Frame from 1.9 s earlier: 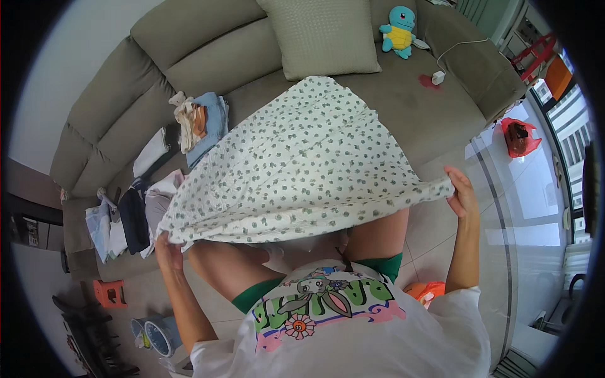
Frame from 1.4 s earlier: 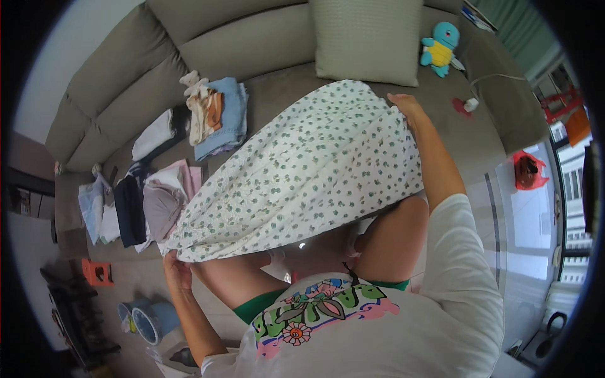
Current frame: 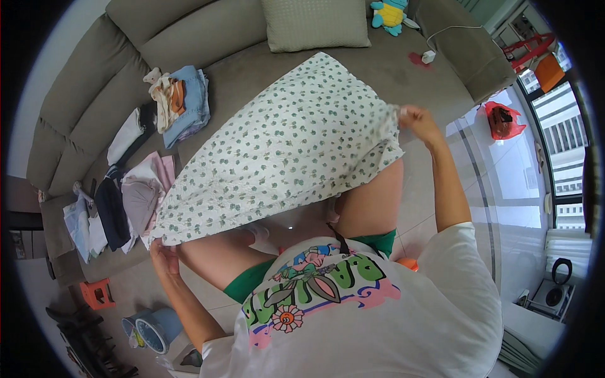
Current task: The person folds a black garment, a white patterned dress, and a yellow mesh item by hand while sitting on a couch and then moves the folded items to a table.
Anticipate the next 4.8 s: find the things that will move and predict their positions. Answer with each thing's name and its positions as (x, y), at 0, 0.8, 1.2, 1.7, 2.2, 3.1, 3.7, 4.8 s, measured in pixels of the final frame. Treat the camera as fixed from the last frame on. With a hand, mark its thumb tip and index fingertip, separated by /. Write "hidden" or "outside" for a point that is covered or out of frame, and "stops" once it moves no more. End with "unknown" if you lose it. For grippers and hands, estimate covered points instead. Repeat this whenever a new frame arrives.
white dress with green pattern: (288, 156) (206, 142) (197, 155) (227, 124) (245, 121) (226, 118) (209, 114) (239, 115)
left hand: (158, 237)/(161, 228) (66, 234)/(68, 228) (62, 192)/(66, 189) (109, 220)/(107, 206) (132, 213)/(127, 212) (129, 232)/(127, 226) (94, 190)/(104, 178) (163, 143)/(166, 148)
right hand: (398, 119)/(395, 119) (514, 34)/(501, 18) outside (485, 98)/(480, 84) (462, 122)/(457, 114) (299, 92)/(298, 69) (226, 199)/(208, 162) (196, 244)/(194, 222)

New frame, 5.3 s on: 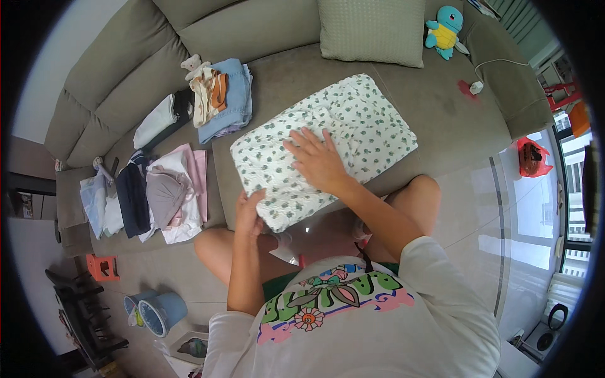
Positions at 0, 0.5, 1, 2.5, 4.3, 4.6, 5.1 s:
white dress with green pattern: (326, 146) (325, 146) (329, 144) (339, 159) (156, 243) (139, 250) (135, 225)
left hand: (265, 191)/(262, 181) (325, 165)/(304, 145) (300, 173)/(282, 164) (334, 160)/(327, 152) (150, 260)/(166, 244) (134, 261)/(146, 250) (137, 231)/(144, 232)
right hand: (299, 163)/(292, 143) (322, 221)/(314, 211) (307, 156)/(304, 136) (352, 157)/(353, 143) (157, 233)/(177, 229) (133, 237)/(150, 231) (137, 212)/(140, 200)

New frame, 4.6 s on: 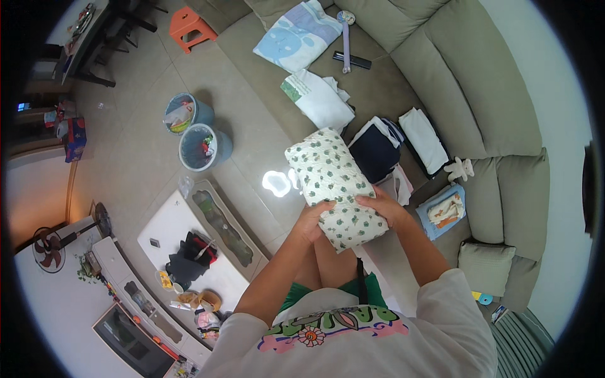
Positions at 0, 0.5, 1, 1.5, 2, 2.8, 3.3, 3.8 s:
white dress with green pattern: (336, 187) (312, 108) (296, 115) (261, 177) (280, 180) (234, 223) (236, 219) (232, 241)
small white clothes bundle: (320, 101) (320, 101) (320, 101) (330, 112) (355, 98) (306, 130) (230, 155) (216, 164)
left hand: (336, 203)/(337, 191) (316, 126)/(310, 122) (292, 129)/(299, 133) (256, 189)/(267, 189) (279, 192)/(289, 189) (239, 228)/(244, 221) (240, 225)/(247, 220) (244, 243)/(248, 227)
right hand: (358, 198)/(354, 189) (337, 120)/(341, 105) (312, 133)/(326, 119) (333, 116)/(318, 92) (348, 88)/(346, 85) (295, 121)/(295, 120) (225, 144)/(230, 134) (227, 234)/(228, 208)

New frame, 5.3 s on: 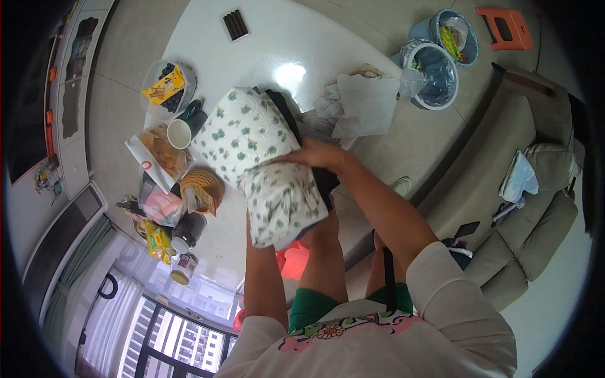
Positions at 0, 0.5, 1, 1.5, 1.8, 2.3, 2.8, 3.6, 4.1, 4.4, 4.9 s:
white dress with green pattern: (265, 165) (287, 161) (361, 122) (325, 117) (338, 139) (425, 164) (444, 196) (432, 169) (457, 179) (454, 170) (450, 166)
small white clothes bundle: (357, 104) (316, 108) (282, 114) hidden hidden hidden hidden hidden (482, 143) stops
folded black garments: (301, 142) (327, 35) (317, 80) (379, 75) (422, 77) (501, 151) (509, 188) (502, 177) (528, 201) stops
folded blue and white towel: (519, 179) (519, 179) (519, 179) (519, 179) (519, 179) (519, 179) (519, 179) (519, 179) (519, 179) (519, 179) (525, 157)
left hand: (254, 187)/(268, 171) (262, 181)/(263, 163) (344, 125)/(300, 106) (298, 119)/(292, 107) (311, 141)/(300, 126) (429, 157)/(408, 131) (462, 187)/(449, 164) (453, 158)/(446, 132) (444, 156)/(454, 132) (479, 107)/(492, 92) (487, 105)/(483, 92)
right hand: (276, 164)/(285, 151) (330, 186)/(338, 139) (372, 122)/(365, 116) (343, 120)/(331, 115) (362, 149)/(348, 133) (432, 181)/(418, 167) (438, 201)/(430, 187) (420, 171)/(415, 168) (476, 162)/(481, 175) (460, 144)/(466, 155) (456, 139)/(463, 150)

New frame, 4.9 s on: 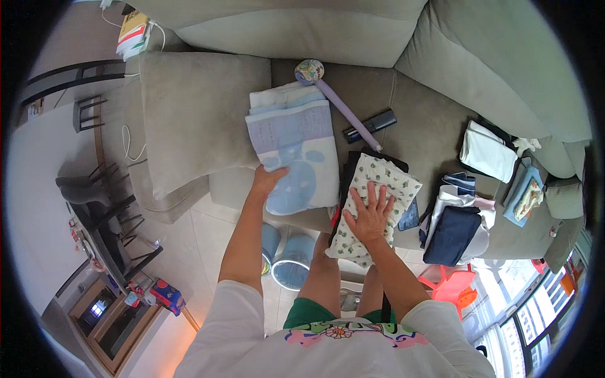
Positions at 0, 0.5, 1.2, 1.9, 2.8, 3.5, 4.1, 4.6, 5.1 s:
white dress with green pattern: (374, 208) (378, 204) (363, 197) (353, 196) (378, 208) (375, 207) (375, 212) (358, 194) (250, 186)
folded black garments: (350, 180) (350, 180) (350, 180) (350, 180) (350, 180) (350, 180) (347, 179) (390, 207) (248, 109)
folded blue and white towel: (294, 149) (298, 166) (298, 166) (298, 166) (302, 172) (240, 146) (252, 159) stops
plain gray-brown cushion: (200, 113) (200, 113) (216, 104) (444, 52) (432, 86) stops
left hand: (288, 168)/(276, 159) (210, 152)/(174, 148) (192, 106)/(177, 120) (306, 29)/outside (286, 182)/(270, 170) (224, 161)/(196, 148) (361, 232)/(333, 196) (356, 223)/(340, 184) (288, 236)/(241, 188)
right hand: (347, 211)/(353, 190) (357, 205)/(364, 184) (333, 194)/(340, 173) (314, 195)/(320, 173) (356, 212)/(362, 192) (356, 209)/(363, 189) (404, 215)/(394, 211) (390, 196)/(371, 194) (311, 146)/(289, 149)

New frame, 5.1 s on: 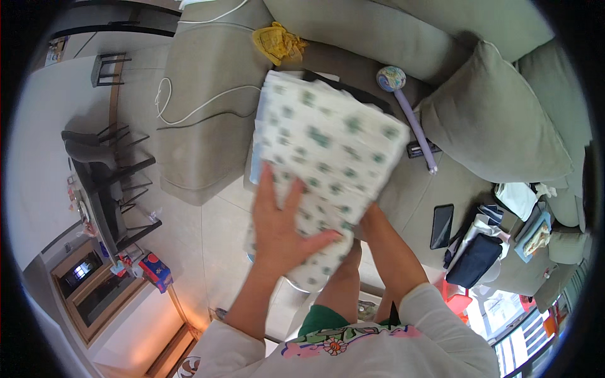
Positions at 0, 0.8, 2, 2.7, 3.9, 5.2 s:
white dress with green pattern: (320, 175) (260, 124) (271, 129) (241, 116) (241, 116) hidden
folded black garments: (350, 92) (292, 133) (292, 133) (292, 133) (292, 133) hidden
yellow mesh item: (279, 43) (279, 43) (332, 90) (423, 268) (497, 366) (492, 361)
left hand: (335, 234)/(298, 174) (294, 163)/(257, 128) (318, 164)/(288, 126) (401, 220)/(403, 188) (524, 241)/(523, 259) (521, 253)/(512, 248)
right hand: (356, 145)/(330, 144) (424, 146)/(435, 126) (396, 95)/(385, 91) (410, 226)/(404, 204) (450, 319)/(459, 313) (452, 323)/(454, 309)

